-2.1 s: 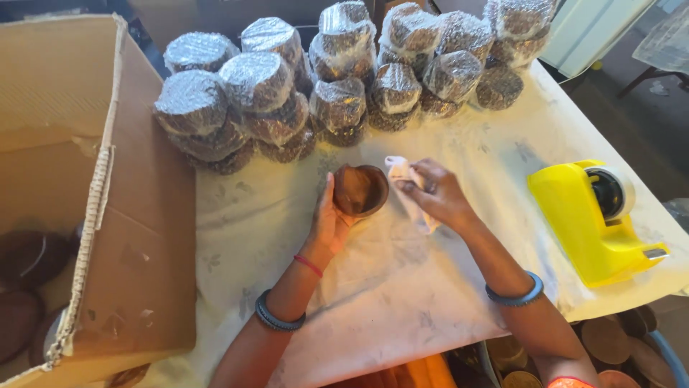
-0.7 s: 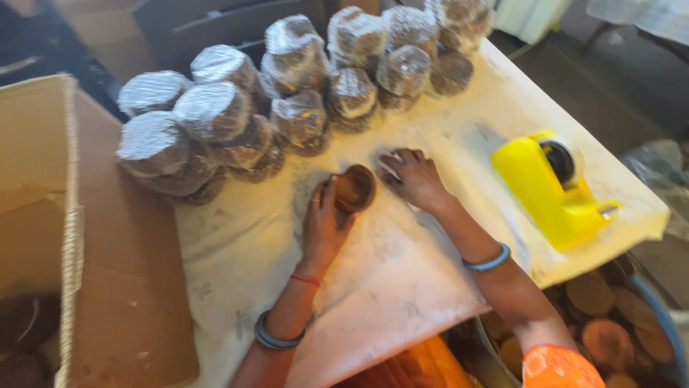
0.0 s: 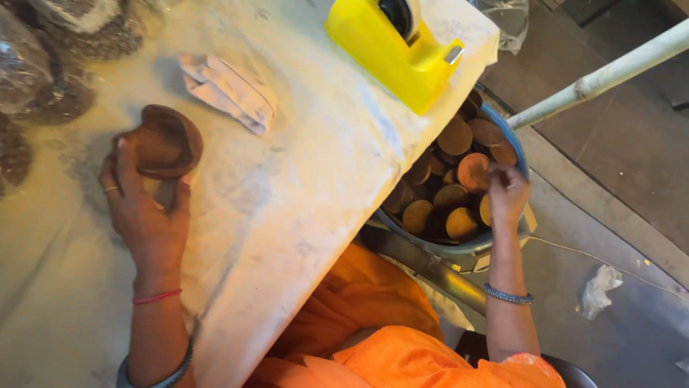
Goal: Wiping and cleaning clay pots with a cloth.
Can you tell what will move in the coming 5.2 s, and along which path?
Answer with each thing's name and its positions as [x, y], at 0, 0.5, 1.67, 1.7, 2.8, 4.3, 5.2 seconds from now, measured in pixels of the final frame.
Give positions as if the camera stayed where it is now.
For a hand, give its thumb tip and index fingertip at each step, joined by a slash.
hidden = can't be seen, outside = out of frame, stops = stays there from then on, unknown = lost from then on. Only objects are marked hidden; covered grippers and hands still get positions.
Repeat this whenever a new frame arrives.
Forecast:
brown notched pot: [159, 143] [216, 124] [197, 145] [197, 145] [193, 144] [180, 142] [179, 143]
dark brown round lid: hidden hidden hidden hidden [477, 199] [477, 180] [263, 164]
left hand: [188, 180]/[122, 143] [227, 165]/[191, 123] [211, 186]/[170, 147] [210, 186]/[170, 147] [207, 187]/[165, 147] [199, 178]/[161, 150] [201, 176]/[156, 147]
right hand: [491, 171]/[489, 167] [422, 173]/[435, 154] [483, 225]/[491, 207] [487, 224]/[494, 208] [488, 198]/[493, 196] [483, 178]/[491, 179] [245, 136]/[223, 92]

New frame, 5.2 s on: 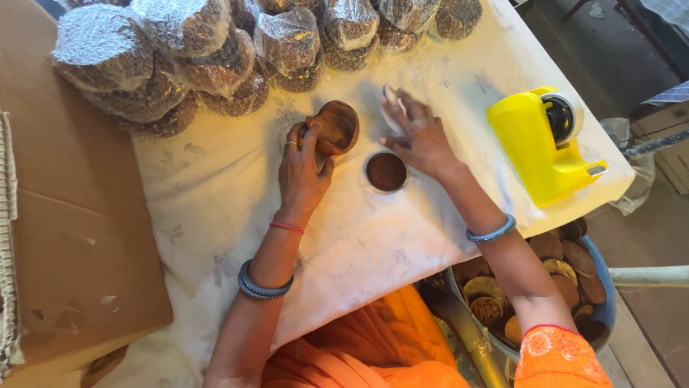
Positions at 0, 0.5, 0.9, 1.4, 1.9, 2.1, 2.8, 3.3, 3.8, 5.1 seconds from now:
pale pink cloth: [394, 110] [424, 112] [421, 98] [381, 137] [383, 129] [376, 140] [368, 155] [364, 151] [375, 142] [412, 121]
dark brown round lid: [385, 171] [394, 174] [390, 137] [377, 148] [365, 143] [370, 149] [363, 141] [368, 143] [372, 150] [382, 132]
left hand: [334, 159]/[316, 123] [396, 195]/[393, 147] [404, 149]/[369, 100] [345, 121]/[381, 106] [343, 123]/[363, 106] [351, 123]/[370, 106] [338, 121]/[364, 103] [340, 121]/[370, 105] [349, 121]/[377, 109] [369, 130]/[374, 115]
right hand: [382, 143]/[385, 102] [432, 103]/[428, 98] [430, 108]/[428, 98] [384, 143]/[378, 128] [385, 145]/[380, 130] [377, 160]/[369, 142] [371, 174]/[362, 162] [370, 171]/[361, 160] [375, 162]/[367, 149] [422, 117]/[423, 107]

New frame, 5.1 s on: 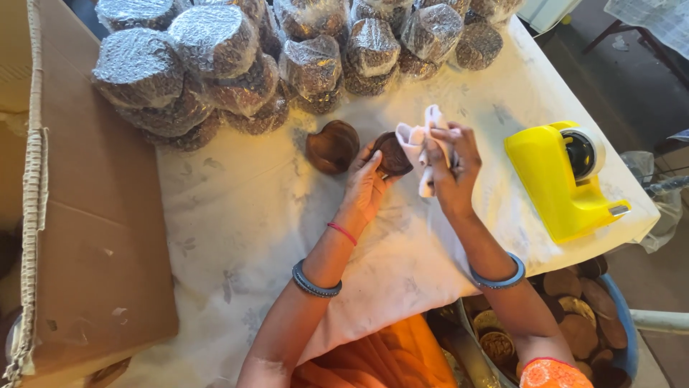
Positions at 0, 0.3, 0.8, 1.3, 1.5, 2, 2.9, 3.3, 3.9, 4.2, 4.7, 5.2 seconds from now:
pale pink cloth: [422, 145] [405, 152] [399, 171] [370, 169] [389, 136] [389, 136] [396, 164] [388, 164] [368, 175] [384, 155] [389, 151] [393, 165]
dark brown round lid: [392, 154] [389, 160] [384, 168] [378, 172] [385, 172] [382, 168] [380, 178] [378, 164] [372, 158] [377, 166] [379, 167] [373, 163]
left hand: [379, 152]/[385, 137] [372, 148]/[380, 133] [355, 140]/[383, 128] [349, 143]/[385, 128] [357, 146]/[394, 142] [352, 143]/[389, 139] [357, 141]/[370, 152] [354, 141]/[389, 141] [344, 140]/[378, 127] [359, 141]/[385, 129] [363, 143]/[384, 130] [355, 140]/[377, 124]
right hand: [432, 143]/[433, 133] [400, 161]/[403, 141] [411, 164]/[406, 165] [369, 191]/[360, 162] [388, 151]/[385, 127] [390, 151]/[387, 126] [387, 165]/[381, 153] [377, 179]/[380, 155] [380, 192]/[356, 168] [391, 178]/[376, 149] [391, 164]/[382, 145] [389, 174]/[381, 162]

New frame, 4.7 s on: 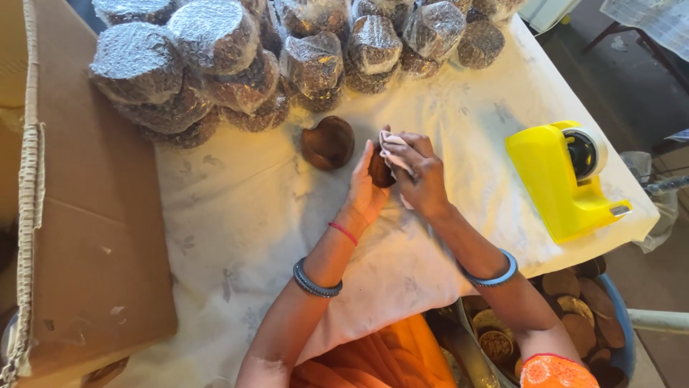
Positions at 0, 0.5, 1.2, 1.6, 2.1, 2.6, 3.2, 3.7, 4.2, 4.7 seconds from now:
pale pink cloth: [393, 150] [397, 164] [379, 169] [396, 166] [393, 152] [377, 179] [376, 169] [403, 157] [415, 167] [407, 160]
left hand: [367, 141]/[388, 129] [359, 139]/[381, 123] [351, 139]/[382, 124] [358, 140]/[381, 123] [366, 140]/[386, 125] [350, 137]/[380, 123] [350, 138]/[385, 125] [363, 139]/[390, 129] [365, 141]/[385, 136] [354, 137]/[388, 128]
right hand: [395, 163]/[386, 144] [392, 173]/[385, 161] [382, 188]/[369, 170] [398, 176]/[386, 168] [395, 164]/[385, 147] [378, 196]/[368, 180] [378, 185]/[367, 168] [403, 162]/[392, 144] [397, 157]/[397, 144] [421, 149]/[418, 125]

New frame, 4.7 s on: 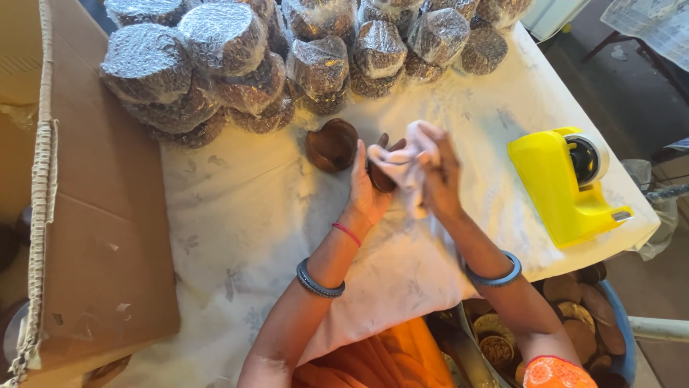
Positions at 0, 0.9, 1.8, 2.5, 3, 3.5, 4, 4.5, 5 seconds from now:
pale pink cloth: [408, 165] [393, 141] [407, 180] [357, 175] [363, 169] [362, 171] [372, 163] [409, 189] [422, 182]
dark brown round lid: [382, 172] [385, 173] [384, 174] hidden hidden hidden hidden [389, 168] [400, 164]
left hand: [356, 141]/[389, 133] [357, 144]/[399, 145] [364, 146]/[380, 147] [332, 141]/[370, 128] [339, 143]/[372, 130] [338, 143]/[379, 130] [346, 143]/[385, 131] [375, 144]/[386, 127] [396, 155]/[393, 152]
right hand: [422, 154]/[419, 130] [390, 155]/[386, 129] [386, 167]/[393, 168] [359, 196]/[348, 166] [370, 191]/[357, 159] [367, 193]/[356, 161] [378, 182]/[366, 149] [404, 142]/[390, 143] [415, 138]/[418, 158]

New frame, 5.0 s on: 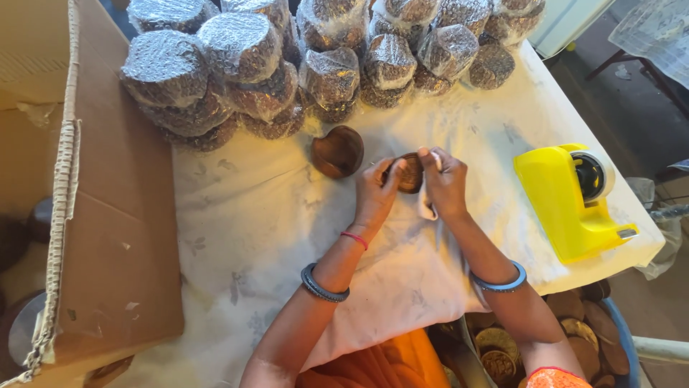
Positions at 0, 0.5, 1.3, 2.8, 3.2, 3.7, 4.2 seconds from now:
pale pink cloth: [427, 193] [427, 191] [428, 195] [384, 169] [411, 164] [409, 176] [389, 183]
dark brown round lid: [406, 174] [411, 166] [406, 173] [388, 162] [400, 173] [392, 166] [390, 165]
left hand: [403, 165]/[400, 162] [411, 171]/[399, 171] [415, 171]/[411, 166] [369, 153]/[386, 138] [389, 158]/[407, 149] [376, 153]/[393, 140] [371, 152]/[389, 141]
right hand: [422, 149]/[424, 168] [430, 144]/[419, 160] [423, 148]/[428, 167] [388, 191]/[377, 176] [410, 166]/[405, 152] [408, 175]/[400, 163] [393, 199]/[384, 189]

